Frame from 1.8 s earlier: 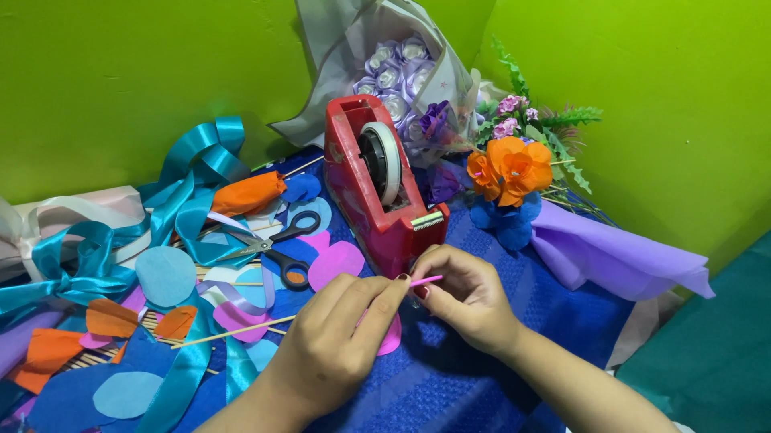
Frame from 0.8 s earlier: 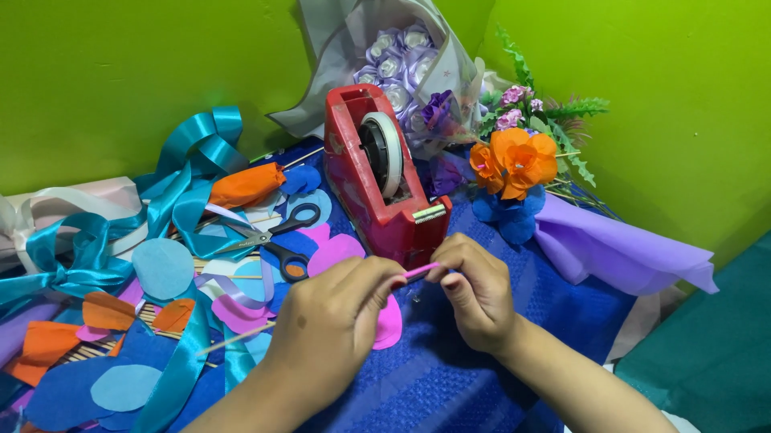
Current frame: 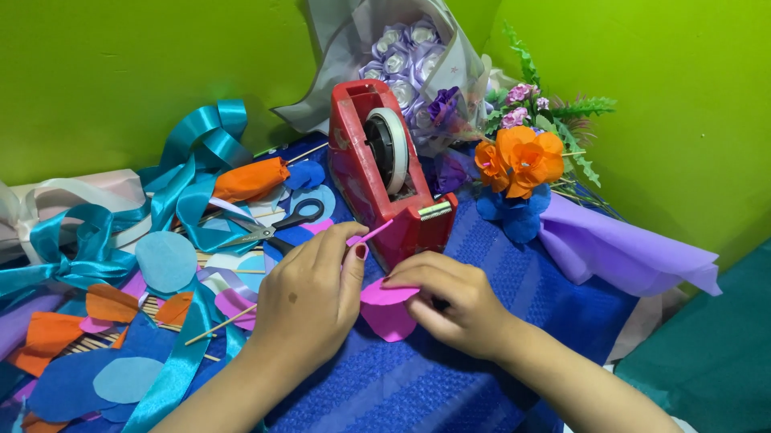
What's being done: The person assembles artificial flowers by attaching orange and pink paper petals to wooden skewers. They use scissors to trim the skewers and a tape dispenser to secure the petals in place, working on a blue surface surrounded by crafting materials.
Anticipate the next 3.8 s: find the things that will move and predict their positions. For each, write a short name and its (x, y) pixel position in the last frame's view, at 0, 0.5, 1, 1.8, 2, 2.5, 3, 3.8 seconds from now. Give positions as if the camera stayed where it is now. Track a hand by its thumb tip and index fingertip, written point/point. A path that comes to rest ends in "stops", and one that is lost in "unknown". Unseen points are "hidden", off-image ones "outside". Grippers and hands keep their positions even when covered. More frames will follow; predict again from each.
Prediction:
wooden skewer with pink paper tip: (361, 239) (370, 236) (387, 246) (392, 252) (384, 246) (255, 281) (266, 286) (242, 268)
pink paper petal: (388, 296) (379, 296) (424, 275) (420, 280) (416, 287) (408, 306) (416, 318) (397, 312)
left hand: (357, 251)/(361, 232) (355, 258)/(363, 238) (365, 267)/(378, 250) (376, 267)/(385, 258) (369, 260)/(377, 250) (369, 270)/(378, 280) (387, 287)/(381, 308) (356, 247)/(368, 255)
right hand: (406, 292)/(386, 284) (396, 291)/(397, 287) (457, 271)/(463, 267) (454, 262)/(454, 262) (449, 262)/(447, 262) (418, 305)/(405, 291) (411, 310)/(401, 311) (397, 308)/(383, 295)

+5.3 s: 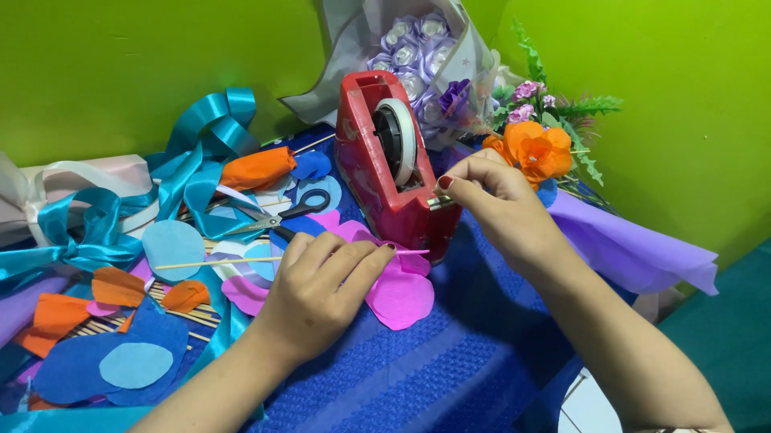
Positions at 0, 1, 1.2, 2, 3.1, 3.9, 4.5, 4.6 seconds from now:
wooden skewer with pink paper tip: (277, 259) (391, 239) (390, 239) (410, 257) (423, 257) (439, 267) (440, 286) (442, 291)
left hand: (375, 256)/(386, 248) (377, 244)/(381, 243) (378, 252)/(380, 239) (396, 263)/(395, 267) (400, 275)/(418, 248) (410, 294)/(433, 260) (423, 290)/(432, 266) (426, 290)/(440, 272)
right hand: (444, 180)/(439, 194) (468, 223)/(465, 227) (446, 261)/(441, 256) (419, 262)/(414, 265) (425, 268)/(419, 257) (438, 267)/(438, 257) (451, 284)/(453, 264) (453, 288)/(462, 278)

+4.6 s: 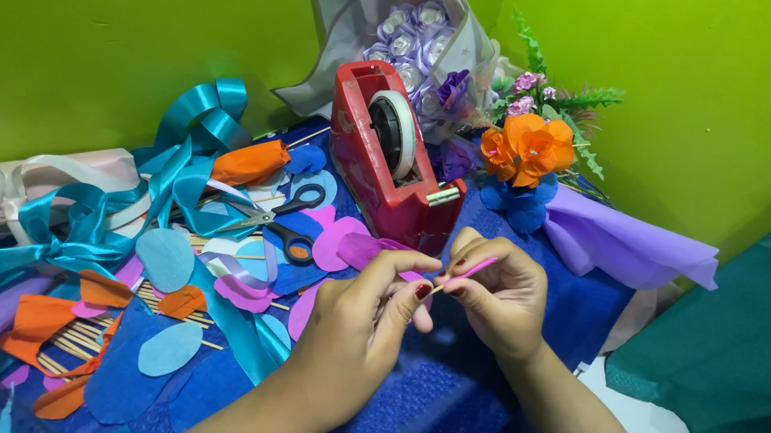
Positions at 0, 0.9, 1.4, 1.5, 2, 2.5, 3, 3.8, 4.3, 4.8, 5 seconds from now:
wooden skewer with pink paper tip: (437, 289) (398, 240) (392, 236) (385, 235) (380, 234) (381, 239) (382, 234) (399, 242) (404, 250) stops
pink paper petal: (423, 308) (397, 301) (389, 295) stops
left hand: (421, 288)/(435, 269) (386, 253)/(397, 242) (375, 249)/(382, 232) (369, 248)/(376, 231) (366, 245)/(372, 231) (367, 249)/(375, 234) (369, 248)/(374, 232) (388, 254)/(391, 245) (402, 263)/(398, 256) (394, 260)/(396, 253) (391, 258)/(397, 248)
right hand: (449, 286)/(459, 275) (397, 284)/(416, 287) (461, 185)/(449, 176) (444, 181)/(438, 184) (456, 193)/(452, 206) (441, 213)/(447, 226) (442, 211)/(449, 225) (407, 257)/(404, 248) (406, 264)/(407, 257) (411, 264)/(403, 251) (413, 261)/(415, 226)

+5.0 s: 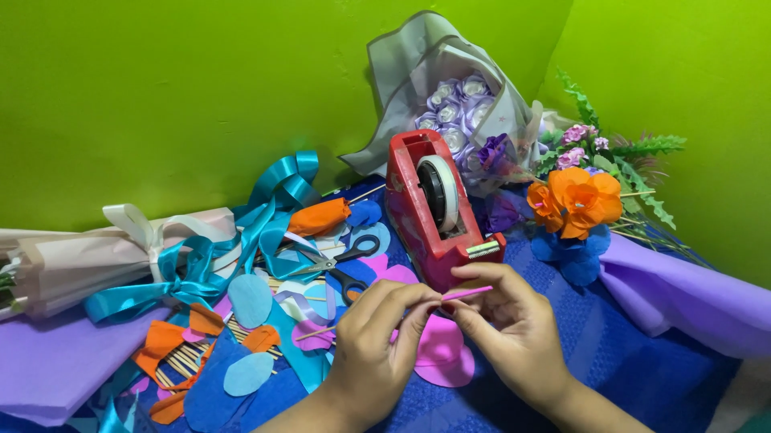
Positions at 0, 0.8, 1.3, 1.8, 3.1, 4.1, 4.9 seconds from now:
wooden skewer with pink paper tip: (443, 297) (438, 291) (366, 234) (363, 232) (371, 244) (382, 252) (386, 256)
left hand: (430, 303)/(436, 294) (429, 300)/(431, 291) (351, 248)/(354, 241) (353, 235)/(354, 249) (360, 244)/(359, 243) (375, 259)/(376, 244) (378, 259)/(383, 257)
right hand: (455, 307)/(456, 274) (445, 309)/(448, 291) (373, 244)/(383, 223) (373, 239)/(368, 216) (397, 254)/(381, 229) (417, 246)/(410, 237) (411, 253)/(406, 250)

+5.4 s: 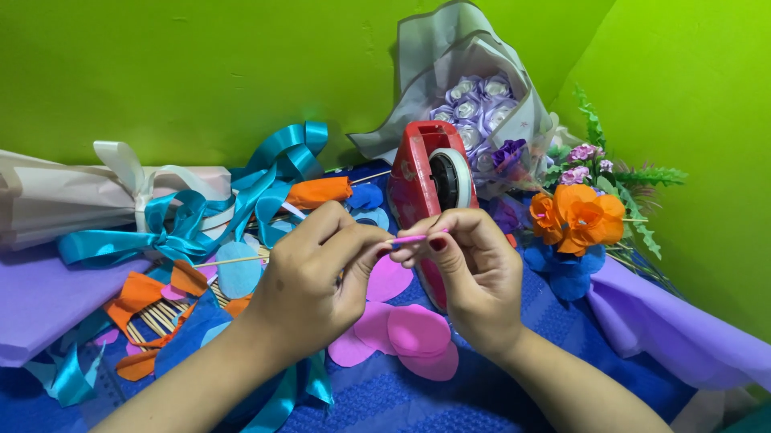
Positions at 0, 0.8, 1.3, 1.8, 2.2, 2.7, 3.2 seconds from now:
wooden skewer with pink paper tip: (395, 242) (421, 235) (381, 235) (340, 238) (329, 241) (378, 226) (425, 217)
pink paper petal: (418, 331) (418, 331) (418, 331) (402, 338) (390, 310) (412, 240) (432, 242)
left hand: (379, 241)/(387, 240) (386, 251)/(418, 233) (374, 243)/(387, 233) (371, 224)/(371, 233) (362, 222)/(381, 208) (365, 224)/(398, 207) (398, 252)/(422, 218)
right hand: (436, 240)/(429, 236) (430, 239)/(429, 238) (420, 242)/(404, 209) (400, 325)/(399, 318) (376, 289)/(386, 293) (432, 255)/(429, 218) (473, 241)/(491, 241)

